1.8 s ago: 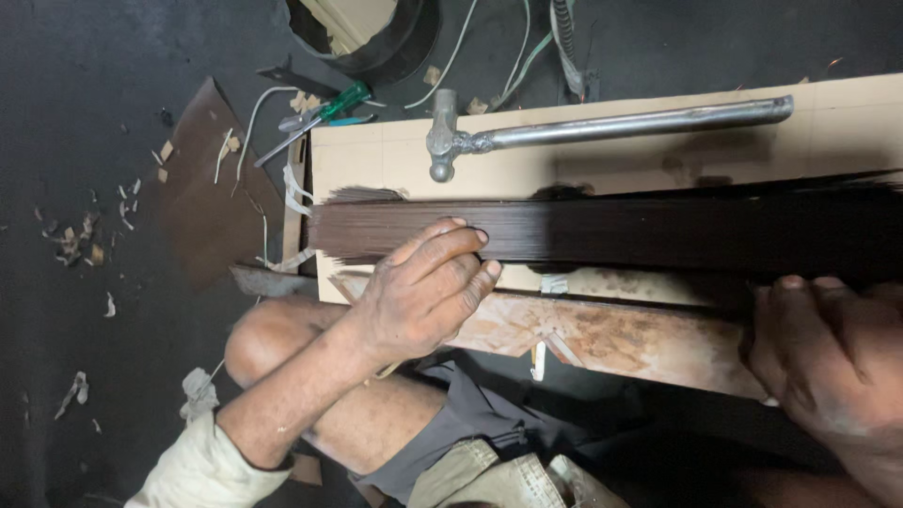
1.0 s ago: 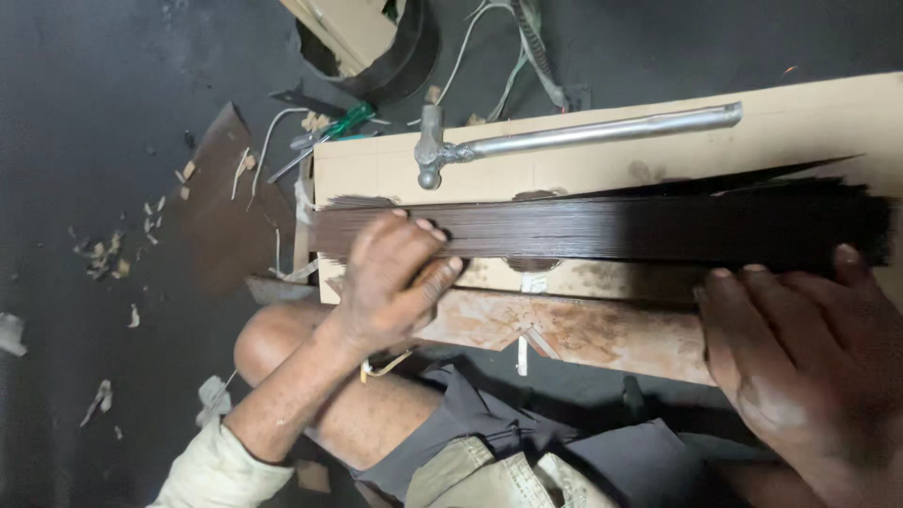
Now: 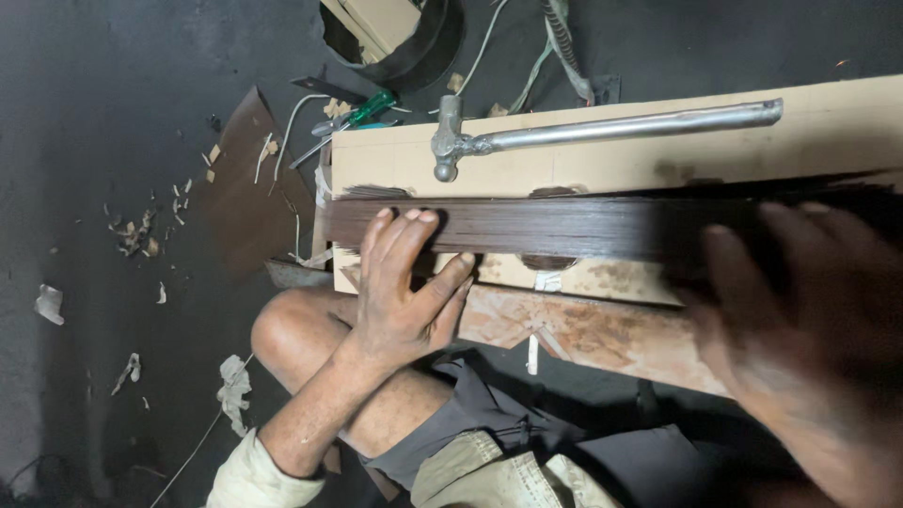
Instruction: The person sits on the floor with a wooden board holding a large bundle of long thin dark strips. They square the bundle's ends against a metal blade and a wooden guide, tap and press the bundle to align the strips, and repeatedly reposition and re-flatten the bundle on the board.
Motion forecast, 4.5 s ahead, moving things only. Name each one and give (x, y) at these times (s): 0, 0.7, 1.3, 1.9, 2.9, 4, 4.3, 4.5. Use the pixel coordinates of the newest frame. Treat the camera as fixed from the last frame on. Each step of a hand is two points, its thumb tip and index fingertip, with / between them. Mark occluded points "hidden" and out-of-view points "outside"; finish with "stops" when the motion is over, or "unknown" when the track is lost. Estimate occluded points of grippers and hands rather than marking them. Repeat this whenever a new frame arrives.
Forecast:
thin notched steel strip with rust patches: (571, 329) (571, 328) (570, 310) (562, 310) (499, 294) (534, 305) (531, 300) (531, 298)
left hand: (462, 283)/(465, 260) (512, 353)/(508, 311) (531, 345)/(533, 280) (534, 361)/(522, 274) (353, 287)/(341, 274) (400, 259)/(330, 199) (393, 257)/(323, 203) (393, 252)/(323, 205)
right hand: (703, 282)/(723, 231) (661, 286)/(658, 216) (590, 348)/(590, 275) (597, 331)/(599, 255) (492, 302)/(476, 272) (514, 325)/(499, 297) (518, 339)/(499, 306) (510, 340)/(498, 304)

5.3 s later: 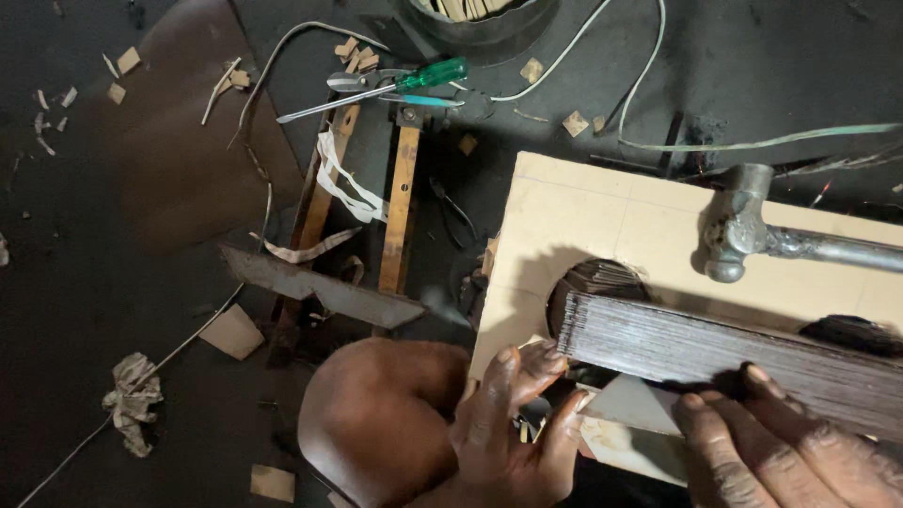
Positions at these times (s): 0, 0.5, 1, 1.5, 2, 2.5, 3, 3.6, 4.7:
thin notched steel strip with rust patches: (818, 459) (819, 452) (834, 448) (817, 434) (812, 428) (798, 425) (821, 432) (800, 408) (798, 426)
left hand: (579, 397)/(502, 345) (573, 377)/(538, 353) (573, 368)/(551, 359) (575, 374)/(549, 351) (574, 370)/(551, 346) (573, 368)/(549, 328) (571, 365)/(520, 299) (547, 350)/(539, 323) (537, 357)/(504, 331)
right hand: (707, 436)/(696, 406) (708, 439)/(704, 403) (708, 453)/(706, 390) (719, 425)/(715, 375) (699, 407)/(692, 353) (674, 383)/(649, 354) (657, 375)/(636, 343) (880, 436)/outside outside

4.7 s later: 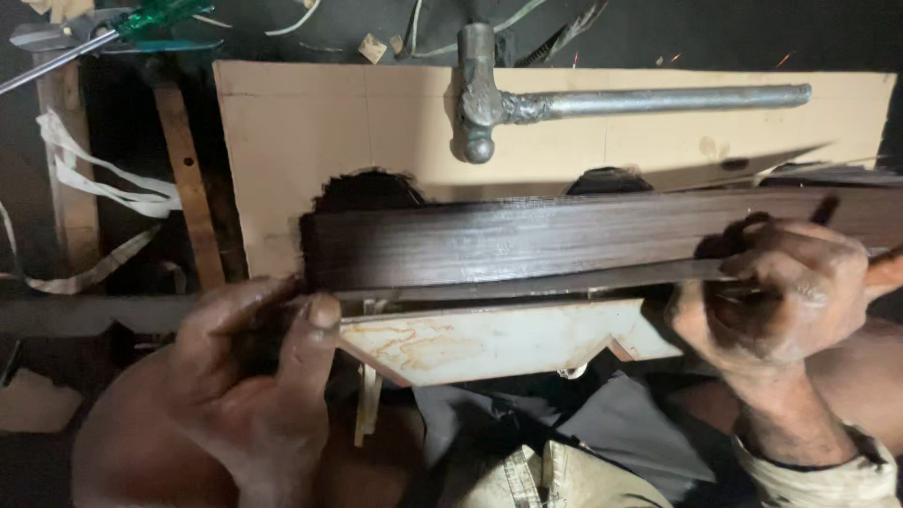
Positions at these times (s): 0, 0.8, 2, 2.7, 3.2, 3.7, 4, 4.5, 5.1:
thin notched steel strip with rust patches: (578, 285) (592, 275) (577, 284) (596, 251) (614, 265) (612, 257) (614, 254) (615, 244) (620, 246)
left hand: (318, 304)/(276, 288) (323, 296)/(287, 287) (333, 309)/(302, 280) (319, 288)/(270, 275) (426, 300)/(421, 300) (438, 283)/(446, 283) (458, 273)/(447, 287) (461, 265)/(440, 299) (396, 274)/(386, 269)
right hand: (695, 265)/(741, 265) (670, 262)/(758, 245) (644, 287)/(706, 257) (729, 271)/(739, 260) (735, 268)/(746, 269) (746, 271)/(741, 247) (751, 260)/(751, 248) (726, 277)/(731, 235) (714, 301)/(757, 260)

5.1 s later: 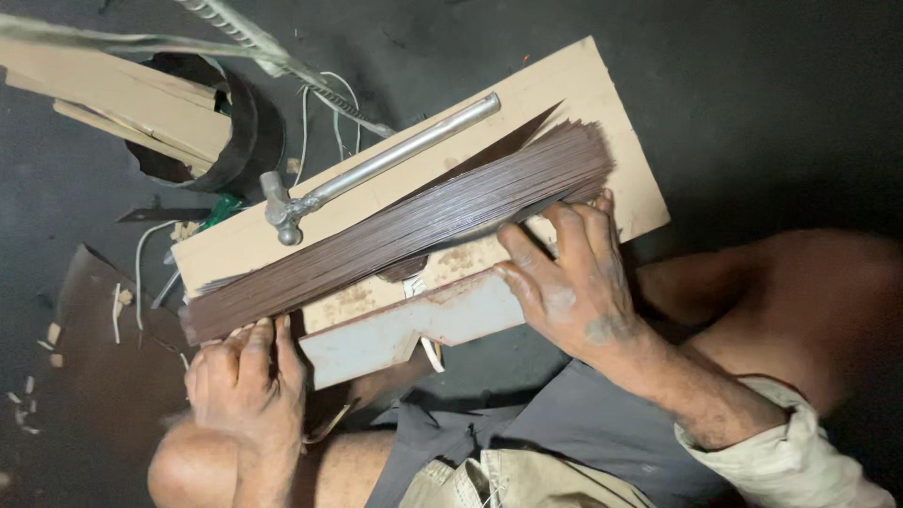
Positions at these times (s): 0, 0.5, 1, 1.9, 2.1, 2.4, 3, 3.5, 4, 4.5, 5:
thin notched light grey steel strip: (420, 319) (420, 319) (420, 319) (436, 308) (438, 308) (431, 307) (450, 291) (435, 271) (450, 263) (461, 251) (486, 241)
left hand: (281, 326)/(264, 324) (290, 332)/(264, 334) (292, 319)/(272, 333) (411, 344)/(389, 293) (421, 345)/(391, 308) (416, 342)/(381, 295) (386, 310)/(364, 323) (505, 278)/(508, 233) (503, 257)/(507, 232) (495, 244)/(507, 199) (527, 238)/(540, 189)
right hand: (507, 273)/(503, 231) (522, 273)/(505, 226) (524, 273)/(517, 217) (458, 342)/(442, 303) (457, 344)/(443, 303) (451, 349)/(433, 304) (599, 272)/(603, 243) (616, 225)/(620, 215) (586, 215)/(616, 204) (590, 222)/(612, 200) (588, 223)/(607, 210)

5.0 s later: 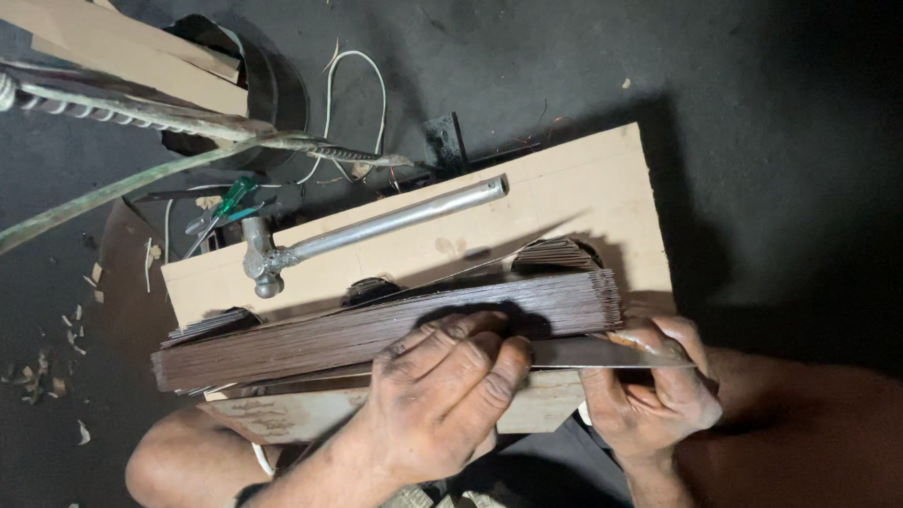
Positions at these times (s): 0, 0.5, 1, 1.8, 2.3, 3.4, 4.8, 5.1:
thin notched light grey steel strip: (459, 360) (458, 354) (446, 345) (422, 347) (419, 356) (427, 345) (415, 327) (396, 333)
left hand: (498, 381)/(518, 340) (519, 386)/(539, 338) (407, 366)/(403, 343) (336, 367)/(315, 368) (336, 365)/(317, 365) (344, 356)/(323, 350) (302, 377)/(324, 363) (312, 385)/(319, 363)
right hand: (589, 335)/(613, 330) (591, 330)/(619, 334) (679, 390)/(719, 377) (594, 337)/(605, 318) (583, 334)/(591, 316) (603, 332)/(600, 318) (582, 357)/(582, 332) (566, 344)/(564, 329)

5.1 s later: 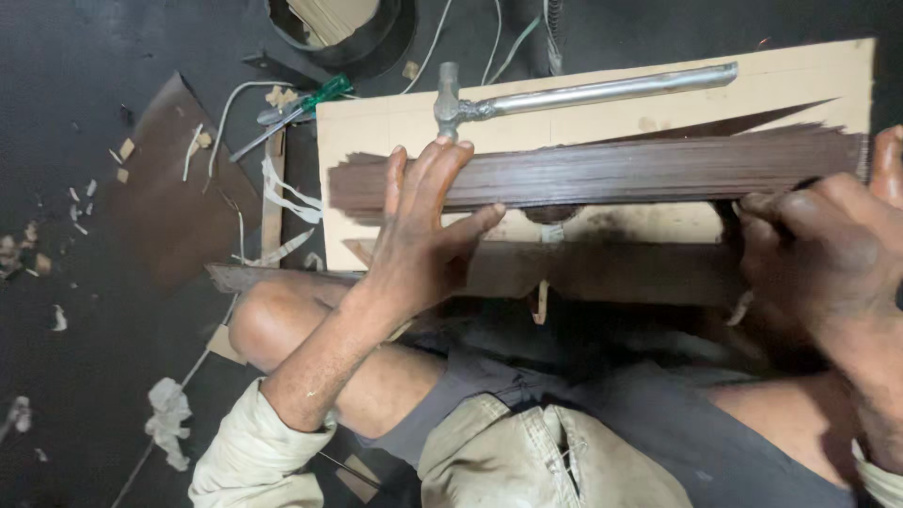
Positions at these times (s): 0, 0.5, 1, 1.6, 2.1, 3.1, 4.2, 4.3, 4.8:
thin notched stained grey steel strip: (557, 265) (559, 261) (558, 259) (558, 280) (579, 257) (516, 252) (487, 230) (496, 231) (496, 236)
left hand: (469, 240)/(498, 212) (528, 303)/(533, 239) (542, 306)/(536, 229) (497, 275)/(485, 253) (392, 249)/(362, 239) (382, 246)/(354, 219) (391, 229)/(319, 205) stops
right hand: (748, 232)/(755, 215) (583, 291)/(593, 253) (585, 281)/(590, 235) (584, 293)/(609, 258) (641, 266)/(634, 245) (532, 261)/(500, 232) (468, 266)/(460, 252) (489, 281)/(482, 266) (472, 279)/(459, 259)

